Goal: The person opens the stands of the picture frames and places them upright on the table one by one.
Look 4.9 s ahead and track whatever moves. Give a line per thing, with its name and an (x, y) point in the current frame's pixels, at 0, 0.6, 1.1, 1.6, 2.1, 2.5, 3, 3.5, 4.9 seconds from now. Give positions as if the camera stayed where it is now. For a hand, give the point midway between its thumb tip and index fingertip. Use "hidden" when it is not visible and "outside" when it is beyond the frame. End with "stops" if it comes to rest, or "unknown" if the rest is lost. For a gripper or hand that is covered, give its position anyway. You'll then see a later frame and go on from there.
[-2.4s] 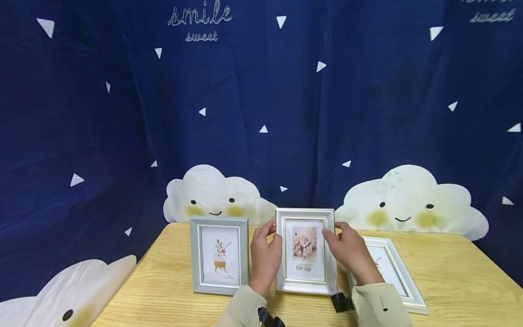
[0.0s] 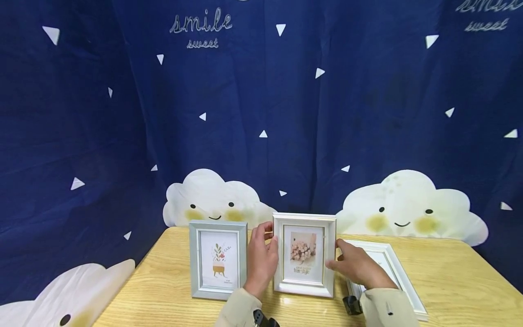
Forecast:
white picture frame with pink flower photo: (304, 254) (303, 254) (303, 254) (303, 254) (304, 252) (304, 246) (305, 233) (308, 222) (311, 221)
left hand: (277, 229) (276, 230) (275, 247) (275, 249) (276, 249) (275, 242) (276, 233) (278, 223) (280, 223)
right hand: (330, 256) (329, 257) (328, 256) (329, 258) (329, 257) (331, 249) (334, 238) (339, 223) (338, 212)

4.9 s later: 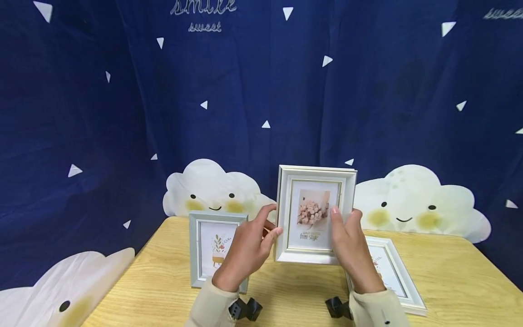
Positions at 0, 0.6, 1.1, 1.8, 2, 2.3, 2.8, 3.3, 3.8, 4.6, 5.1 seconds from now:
white picture frame with pink flower photo: (314, 215) (321, 218) (325, 224) (322, 226) (322, 227) (322, 227) (320, 227) (320, 226) (319, 229) (314, 232) (313, 231)
left hand: (282, 217) (293, 222) (303, 235) (285, 250) (284, 257) (284, 258) (283, 256) (278, 249) (273, 243) (267, 234) (271, 228)

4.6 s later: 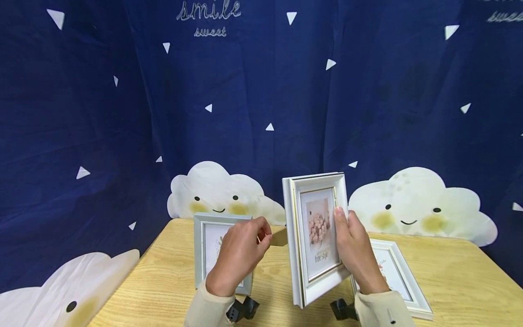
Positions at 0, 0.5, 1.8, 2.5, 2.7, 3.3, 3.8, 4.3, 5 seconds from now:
white picture frame with pink flower photo: (319, 233) (317, 233) (308, 240) (305, 249) (306, 253) (306, 263) (306, 265) stops
left hand: (271, 236) (275, 229) (278, 209) (279, 221) (282, 226) (288, 241) (287, 250) (283, 251) (280, 254)
right hand: (337, 214) (337, 214) (329, 221) (324, 232) (325, 234) (325, 244) stops

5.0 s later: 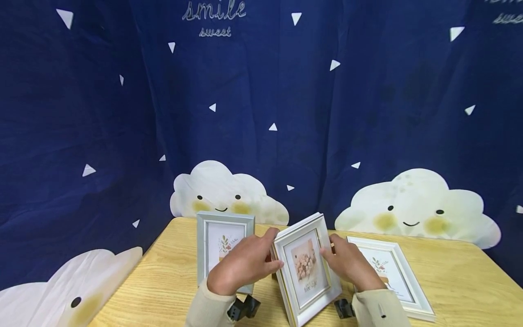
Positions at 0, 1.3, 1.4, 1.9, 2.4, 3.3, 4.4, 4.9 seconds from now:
left hand: (283, 253) (293, 241) (292, 241) (290, 236) (290, 231) (286, 233) (344, 235) (393, 239)
right hand: (325, 245) (327, 224) (328, 224) (329, 222) (330, 225) (330, 226) (374, 218) (404, 228)

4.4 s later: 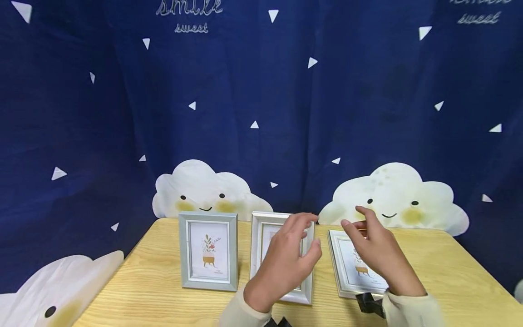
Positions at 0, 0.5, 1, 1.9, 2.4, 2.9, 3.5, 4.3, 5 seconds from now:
white picture frame with potted plant drawing: (360, 263) (360, 263) (360, 263) (366, 265) (365, 263) (367, 259) (374, 257) (383, 255) (385, 258)
left hand: (321, 230) (368, 231) (353, 231) (345, 236) (340, 233) (339, 227) (339, 224) (355, 226) (363, 230)
right hand: (351, 212) (379, 221) (384, 228) (387, 238) (393, 235) (398, 236) (399, 233) (406, 238) (410, 240)

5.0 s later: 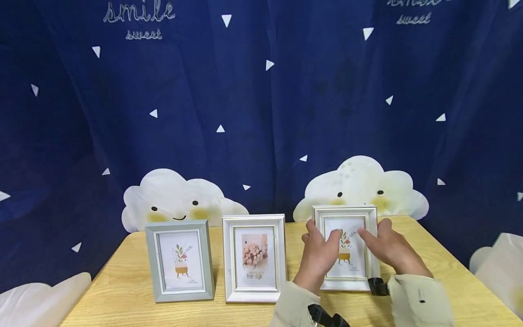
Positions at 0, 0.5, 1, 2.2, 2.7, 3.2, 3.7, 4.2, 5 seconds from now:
white picture frame with potted plant drawing: (346, 247) (354, 236) (357, 222) (356, 215) (360, 220) (363, 220) (360, 224) (358, 226) (353, 228)
left hand: (329, 222) (330, 220) (323, 209) (329, 203) (328, 200) (329, 238) (329, 250) (325, 249) (314, 225)
right hand: (372, 227) (383, 213) (395, 201) (381, 188) (383, 193) (384, 198) (379, 199) (379, 199) (370, 200)

